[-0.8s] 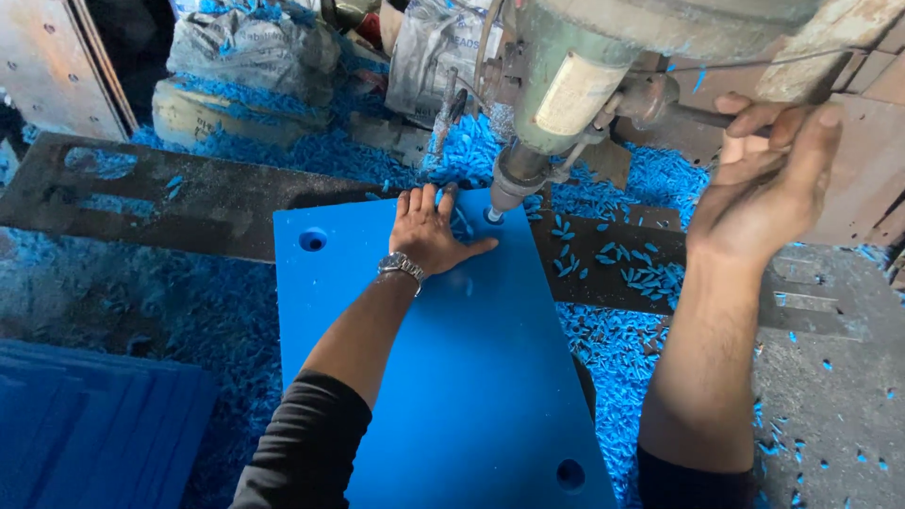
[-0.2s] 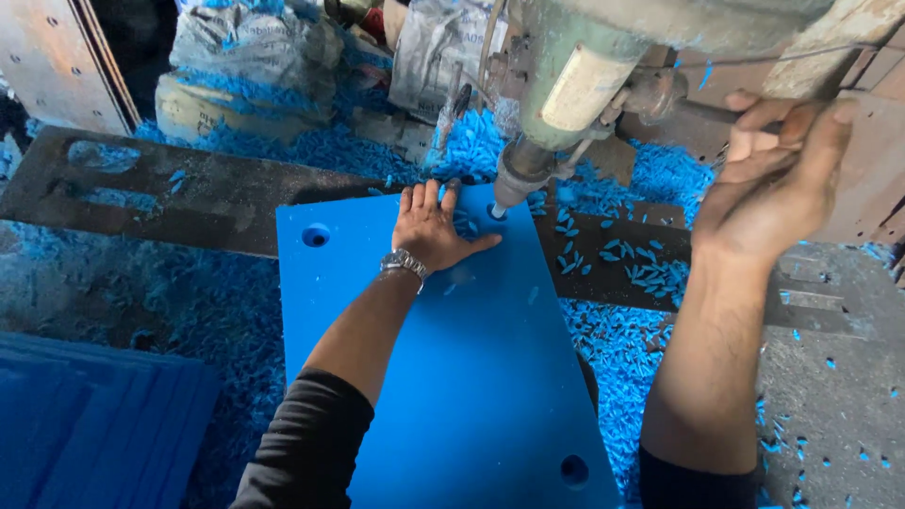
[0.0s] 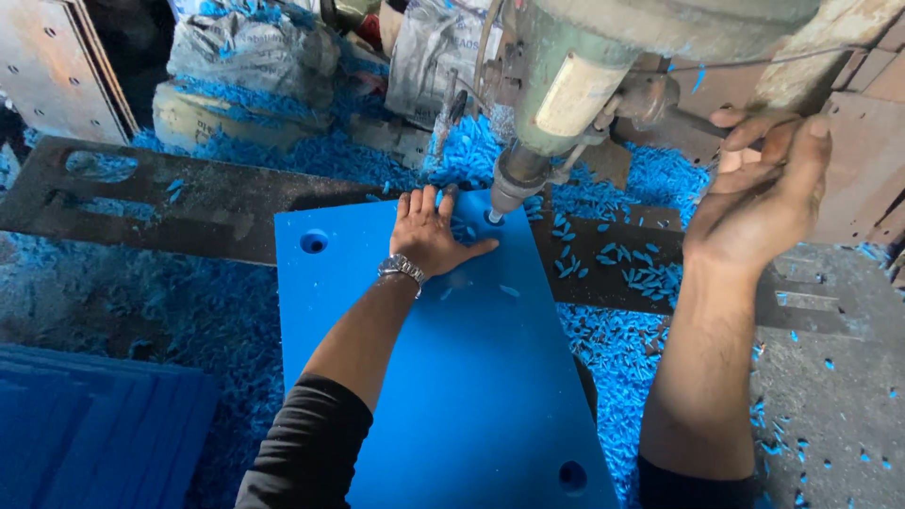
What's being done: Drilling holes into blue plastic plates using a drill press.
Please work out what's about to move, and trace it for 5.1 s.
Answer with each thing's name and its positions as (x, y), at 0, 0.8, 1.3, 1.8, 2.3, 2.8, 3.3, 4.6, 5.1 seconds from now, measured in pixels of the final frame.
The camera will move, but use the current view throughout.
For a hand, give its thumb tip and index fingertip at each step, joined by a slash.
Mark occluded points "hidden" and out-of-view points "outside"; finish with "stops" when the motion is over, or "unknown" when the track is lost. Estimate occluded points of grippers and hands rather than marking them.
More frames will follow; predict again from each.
drill press feed handle: (703, 124) (695, 131) (691, 128) (687, 135) (681, 137) (678, 138) (686, 133) (653, 99) (653, 99)
left hand: (493, 243)/(447, 186) (492, 243)/(447, 186) (492, 242)/(446, 184) (492, 243)/(447, 185) (492, 243)/(447, 185) (491, 244)/(447, 186) (491, 242)/(446, 184) (484, 238)/(442, 189) (632, 384)/(632, 366)
right hand: (827, 137)/(776, 156) (813, 150)/(764, 171) (812, 160)/(761, 187) (802, 170)/(758, 195) (800, 170)/(754, 199) (791, 181)/(748, 210) (771, 175)/(758, 177) (693, 260)/(634, 258) (691, 388)/(668, 383)

